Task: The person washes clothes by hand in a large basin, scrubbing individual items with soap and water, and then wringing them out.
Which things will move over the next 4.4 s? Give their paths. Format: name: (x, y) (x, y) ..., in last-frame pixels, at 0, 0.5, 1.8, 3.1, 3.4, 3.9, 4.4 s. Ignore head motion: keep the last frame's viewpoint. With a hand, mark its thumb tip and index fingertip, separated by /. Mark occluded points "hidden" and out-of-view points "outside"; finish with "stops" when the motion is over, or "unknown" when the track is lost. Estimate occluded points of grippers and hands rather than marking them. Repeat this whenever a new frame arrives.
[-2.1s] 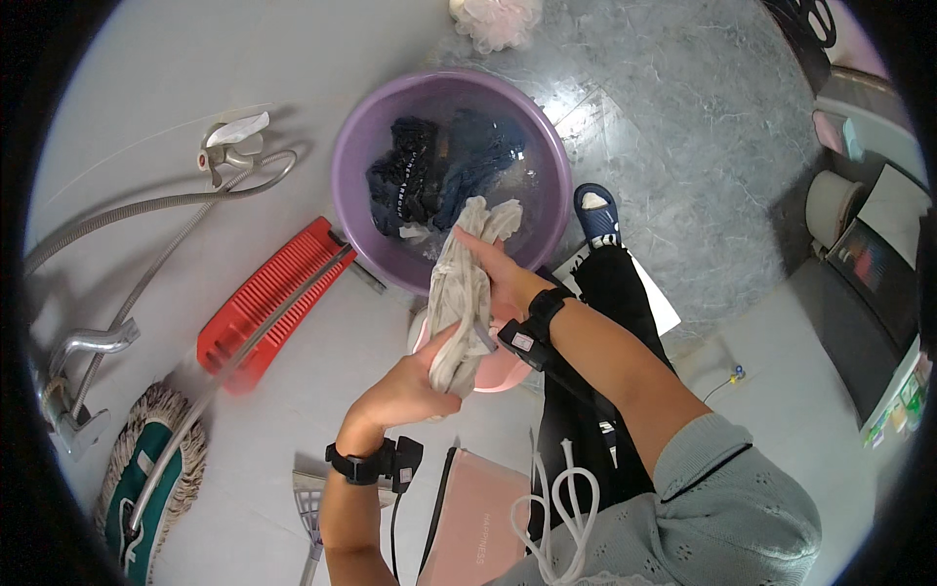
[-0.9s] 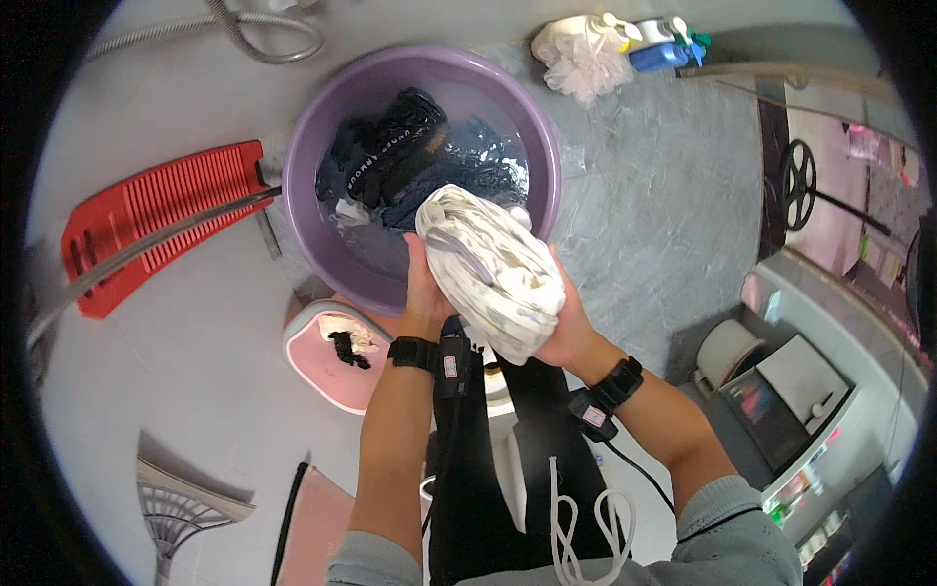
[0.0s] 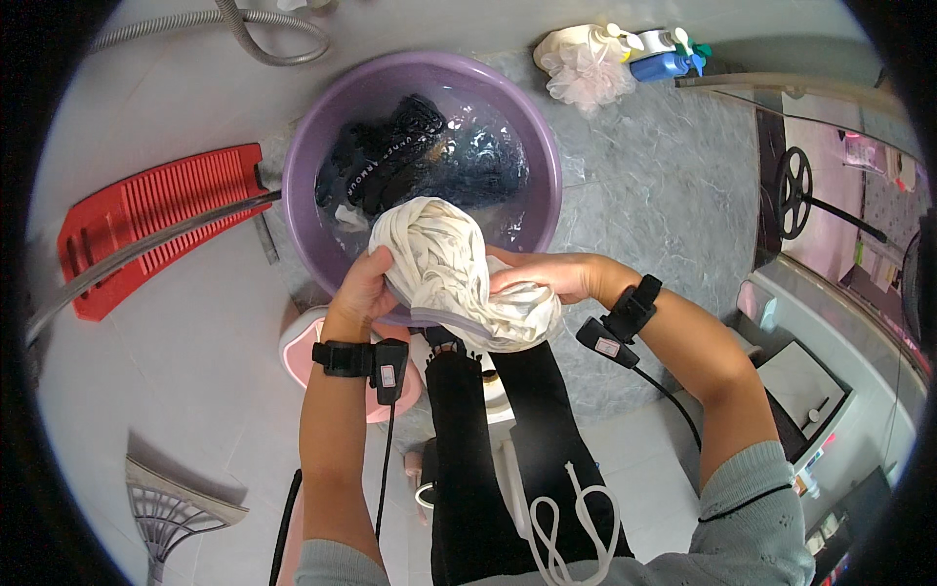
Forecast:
white garment: (454, 275) (451, 252) (488, 262) (505, 235) (541, 209) (529, 214) (415, 321)
left hand: (381, 248)/(418, 225) (440, 203)/(447, 206) (489, 273)/(468, 259) (530, 221)/(515, 211) (539, 217)/(530, 208) (524, 222)/(509, 216) (377, 355)/(359, 348)
right hand: (484, 285)/(466, 277) (476, 298)/(479, 241) (527, 206)/(486, 218) (480, 314)/(471, 305) (489, 292)/(478, 280) (518, 297)/(495, 291) (407, 308)/(415, 280)

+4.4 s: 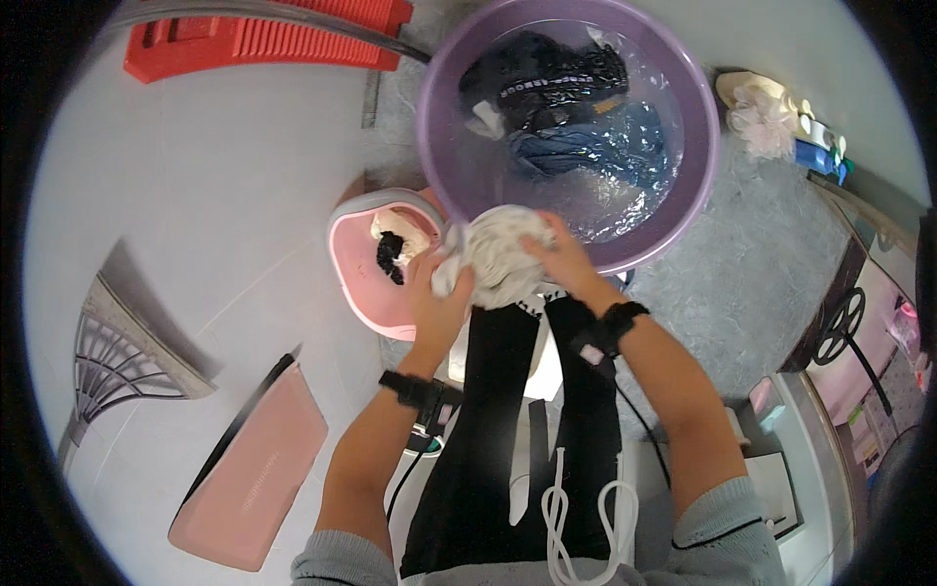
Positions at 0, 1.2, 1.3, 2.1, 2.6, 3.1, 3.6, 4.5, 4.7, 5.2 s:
white garment: (498, 256) (405, 244) stops
plain black shorts: (492, 73) (492, 73) (492, 73) (492, 73) (492, 73) (515, 149) (534, 165) (524, 167) stops
black leggings with white lettering: (564, 85) (553, 109) (566, 121) (584, 153) (612, 163) (607, 153) stops
small white cloth: (486, 120) (486, 120) (486, 120) (502, 151) (524, 181) hidden hidden hidden hidden hidden
left hand: (466, 274)/(447, 258) (496, 181)/(493, 154) (500, 186)/(498, 159) (508, 198)/(513, 185) (506, 206)/(502, 194) (522, 187)/(532, 162) (491, 150)/(482, 154) (527, 157)/(530, 141) (518, 178)/(509, 168) (455, 119)/(445, 132)
right hand: (519, 239)/(533, 216) (549, 189)/(551, 172) (571, 204)/(571, 189) (527, 158)/(535, 155) (609, 184)/(606, 160) (547, 193)/(544, 172) (584, 162)/(580, 176) (550, 181)/(550, 159) (551, 189)/(566, 163) (585, 175)/(594, 172)

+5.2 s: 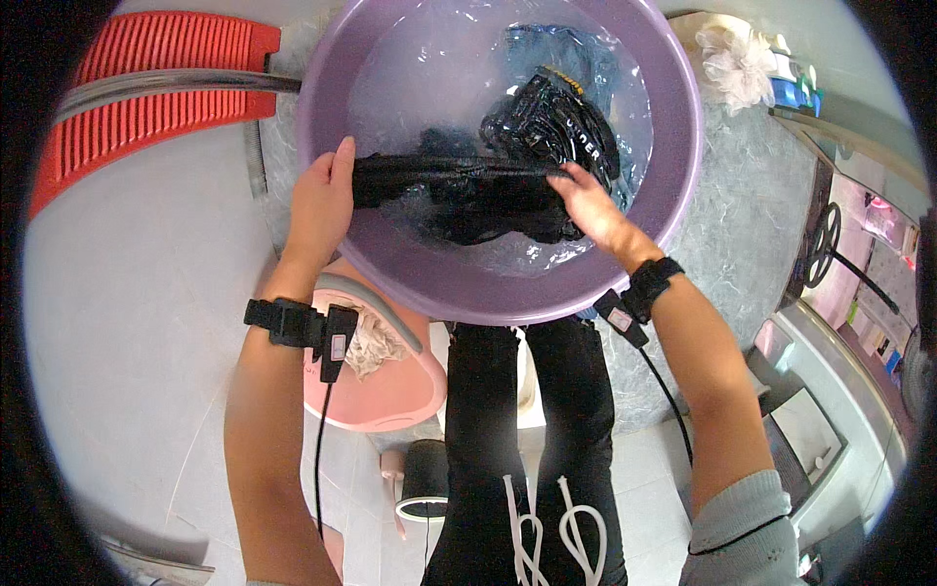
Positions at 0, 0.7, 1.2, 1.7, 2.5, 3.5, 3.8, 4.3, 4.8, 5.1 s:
plain black shorts: (466, 193) (432, 153) (458, 166) (439, 103) (455, 163) (452, 162) (446, 163) (444, 154) (443, 131) (493, 110)
left hand: (353, 147)/(346, 169) (450, 181)/(446, 139) (417, 158)/(394, 152) (330, 130)/(322, 145) (435, 189)/(434, 171) (441, 190)/(436, 178) (403, 137)/(389, 129) (439, 123)/(427, 115) (437, 119)/(442, 106) (516, 160)/(526, 118)
right hand: (549, 177)/(555, 170) (490, 183)/(480, 170) (526, 138)/(523, 127) (516, 15)/(529, 5) (504, 157)/(499, 145) (499, 168)/(495, 159) (468, 100)/(473, 100) (479, 119)/(464, 122) (526, 79)/(517, 91) (534, 73)/(476, 93)

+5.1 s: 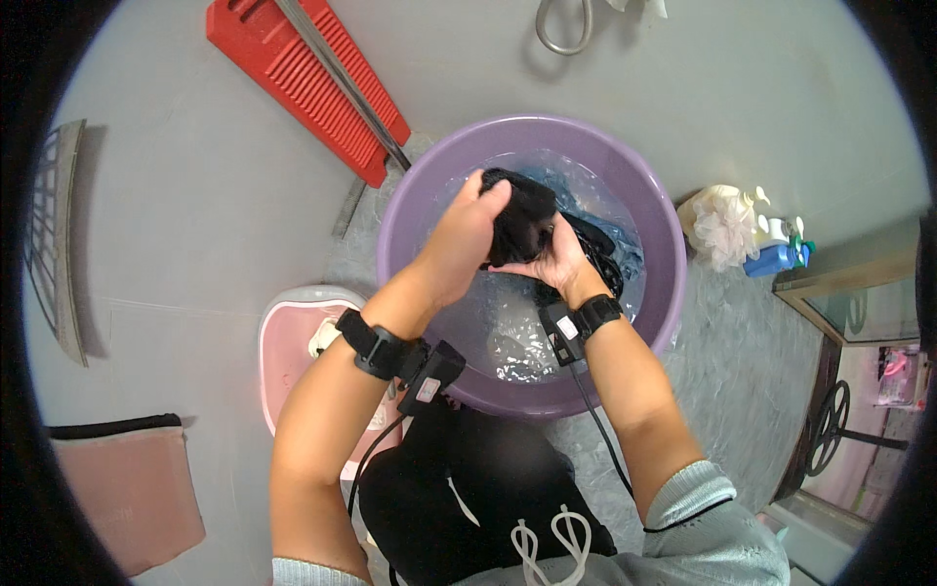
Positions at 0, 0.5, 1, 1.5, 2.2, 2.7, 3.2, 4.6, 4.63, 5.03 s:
plain black shorts: (518, 215) (523, 199) (553, 264) (550, 274) (561, 266) (563, 244) (564, 251) (561, 305) (563, 307) (580, 313)
left hand: (507, 184)/(522, 180) (488, 142)/(480, 144) (530, 199)/(559, 220) (552, 230)/(550, 232) (579, 256)/(577, 222) (567, 212)/(563, 213) (542, 205)/(568, 217) (601, 287)/(587, 280) stops
right hand: (551, 199)/(514, 210) (579, 211)/(550, 208) (591, 241)/(557, 246) (569, 307)/(563, 225) (578, 296)/(590, 173) (621, 240)/(586, 227) (582, 236)/(596, 216) (542, 354)/(537, 344) (544, 354)/(539, 345) (524, 337)/(510, 322)

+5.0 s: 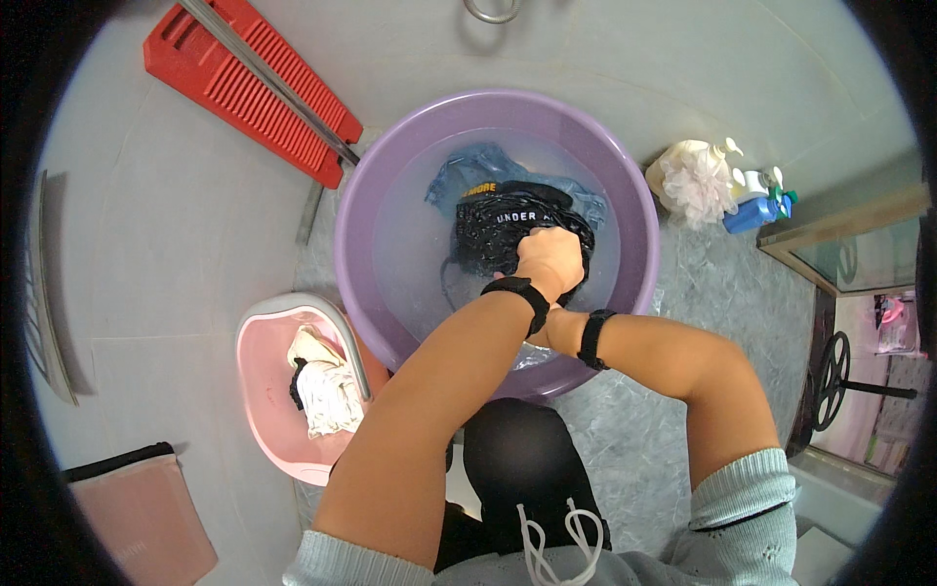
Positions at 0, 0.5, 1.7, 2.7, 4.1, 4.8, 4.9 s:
plain black shorts: (553, 290) (427, 240) (340, 422) stops
black leggings with white lettering: (515, 234) (515, 234) (535, 278) (518, 290) (515, 328) (516, 300) (516, 311)
left hand: (569, 262)/(559, 258) (389, 221)/(398, 218) (501, 310)/(500, 265) (490, 278)/(503, 275) (476, 304)/(492, 284) (470, 277)/(482, 271) (472, 293)/(483, 290)
right hand: (496, 321)/(480, 308) (455, 226)/(473, 192) (548, 298)/(543, 265) (516, 288)/(512, 244) (546, 301)/(538, 294) (562, 265)/(558, 258) (558, 278)/(556, 274)

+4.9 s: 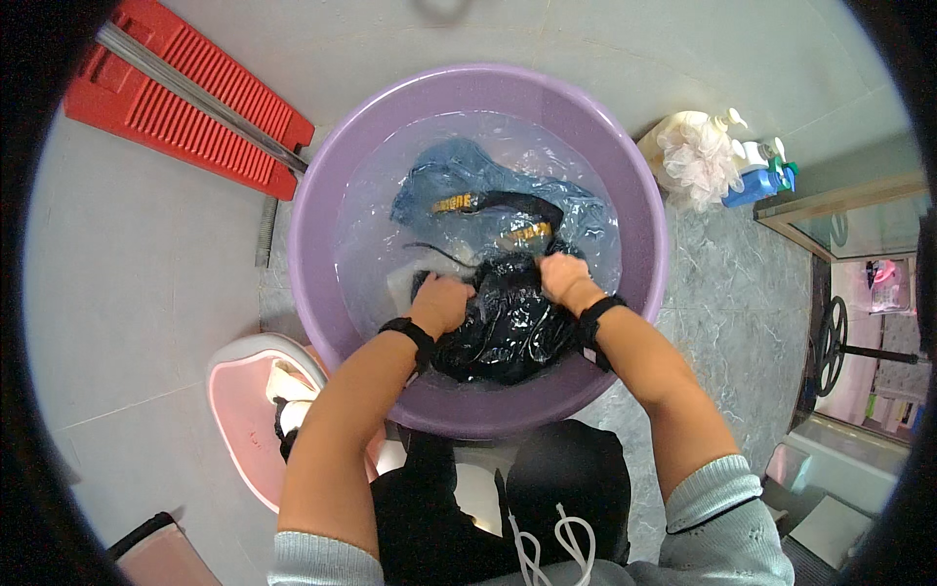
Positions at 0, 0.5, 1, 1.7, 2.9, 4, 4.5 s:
black leggings with white lettering: (505, 319) (526, 305) (499, 293) (535, 305) (515, 320) (573, 162) (480, 228)
left hand: (454, 304)/(465, 298) (437, 319)/(473, 311) (489, 239)/(479, 203) (421, 309)/(409, 280) (439, 323)/(429, 279) (474, 232)/(456, 195) (407, 106)/(532, 6)
right hand: (549, 276)/(545, 270) (577, 210)/(596, 216) (503, 277)/(483, 196) (557, 282)/(536, 268) (554, 296)/(524, 275) (764, 124)/(740, 88) (576, 226)/(567, 210)

